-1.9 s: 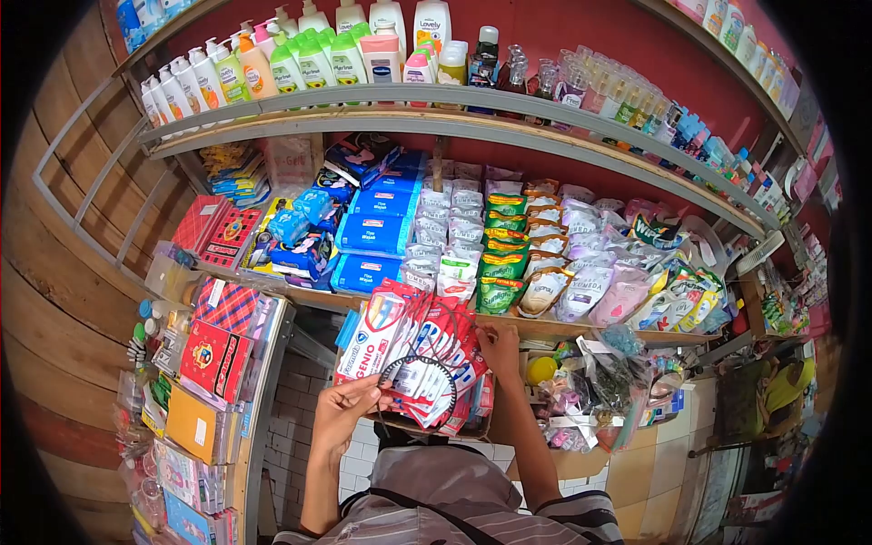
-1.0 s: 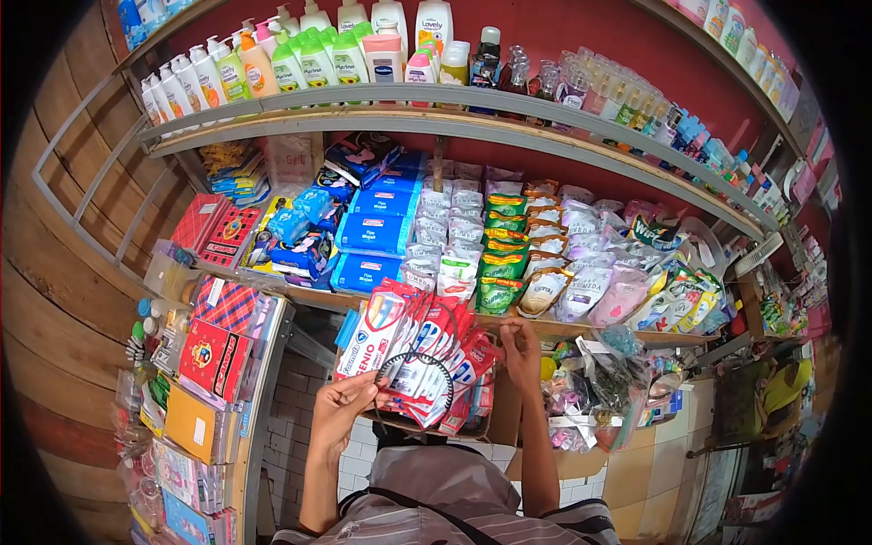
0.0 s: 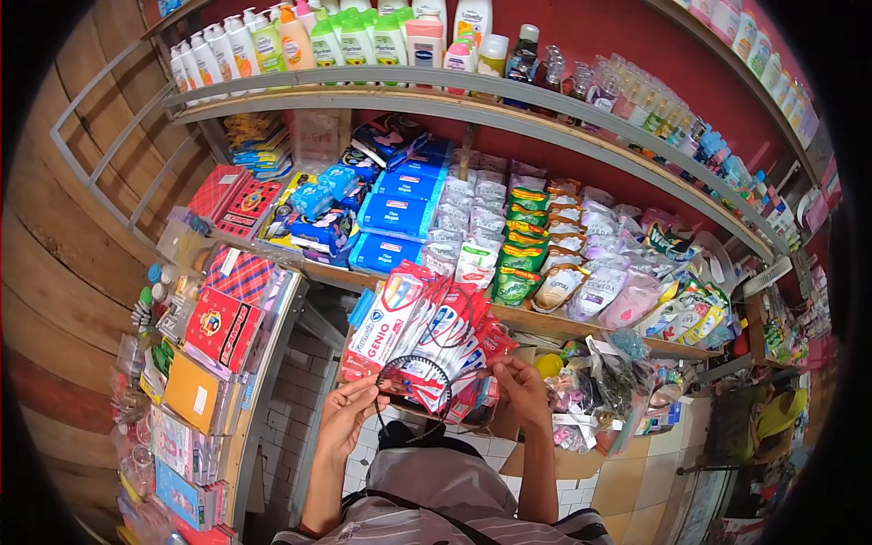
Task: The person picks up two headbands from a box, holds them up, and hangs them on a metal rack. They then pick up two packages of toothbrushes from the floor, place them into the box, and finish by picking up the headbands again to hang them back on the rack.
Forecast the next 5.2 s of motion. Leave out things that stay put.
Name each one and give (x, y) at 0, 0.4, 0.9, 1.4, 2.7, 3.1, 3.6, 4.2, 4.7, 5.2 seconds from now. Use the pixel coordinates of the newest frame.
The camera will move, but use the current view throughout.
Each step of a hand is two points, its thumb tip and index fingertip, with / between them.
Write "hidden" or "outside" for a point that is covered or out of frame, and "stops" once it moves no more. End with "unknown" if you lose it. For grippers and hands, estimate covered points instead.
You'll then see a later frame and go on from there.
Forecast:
black toothed headband: (413, 395) (344, 415) (275, 484) (279, 526) outside outside outside outside hidden hidden
thin dark headband: (467, 386) (415, 411) (322, 458) (298, 481) outside outside outside hidden hidden hidden
left hand: (374, 389)/(379, 376) (304, 415)/(310, 402) (248, 500)/(249, 487) outside/(267, 540) outside outside outside outside unknown
right hand: (496, 369)/(488, 363) (432, 380)/(428, 377) (305, 420)/(300, 422) (261, 453)/(262, 458) outside outside unknown

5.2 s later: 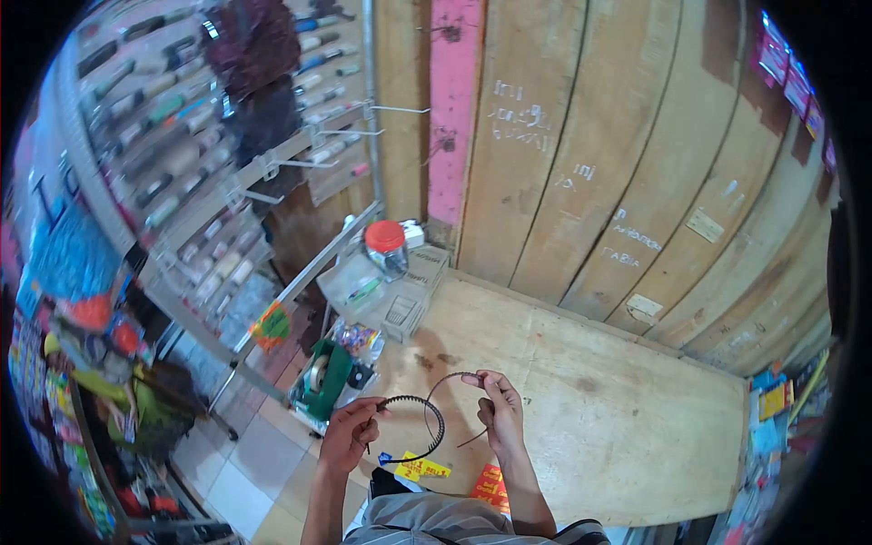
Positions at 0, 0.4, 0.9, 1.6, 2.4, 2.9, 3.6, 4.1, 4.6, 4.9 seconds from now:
black toothed headband: (409, 428) (374, 384) (420, 265) (485, 22) (477, 14) (472, 11) outside outside outside outside
thin dark headband: (456, 409) (428, 347) (443, 204) outside outside outside stops
left hand: (369, 409)/(381, 400) (392, 353)/(404, 342) (391, 210)/(407, 204) outside outside outside outside outside outside outside
right hand: (491, 378)/(480, 377) (473, 320)/(460, 316) (466, 229)/(491, 193) outside outside outside outside outside outside outside

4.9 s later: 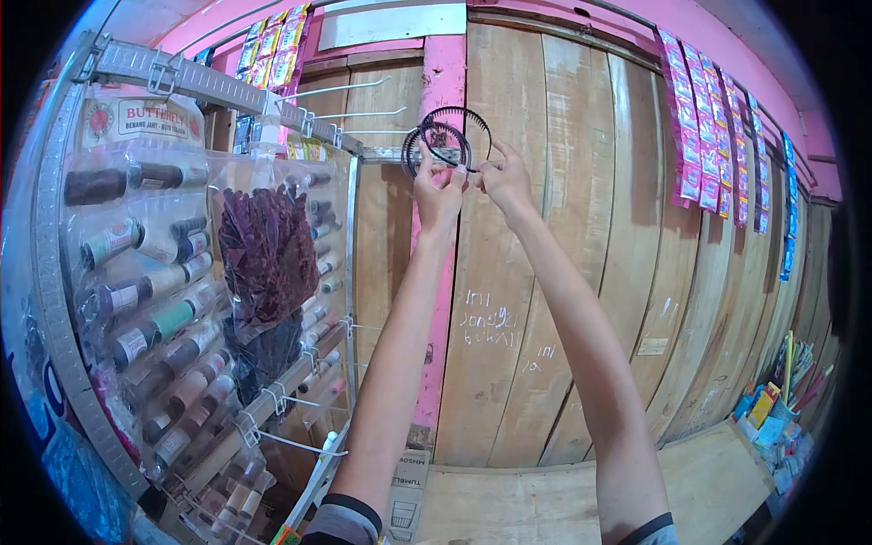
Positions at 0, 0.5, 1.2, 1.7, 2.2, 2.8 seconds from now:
black toothed headband: (456, 140) (435, 148) stops
left hand: (461, 167)/(418, 144) (434, 179)/(406, 166) (430, 186)/(416, 171) (427, 190)/(419, 179) (459, 218)/(456, 203) outside
right hand: (480, 164)/(488, 141) (464, 175)/(472, 154) (457, 178)/(469, 155) (457, 188)/(471, 161) (543, 384)/(557, 369) outside

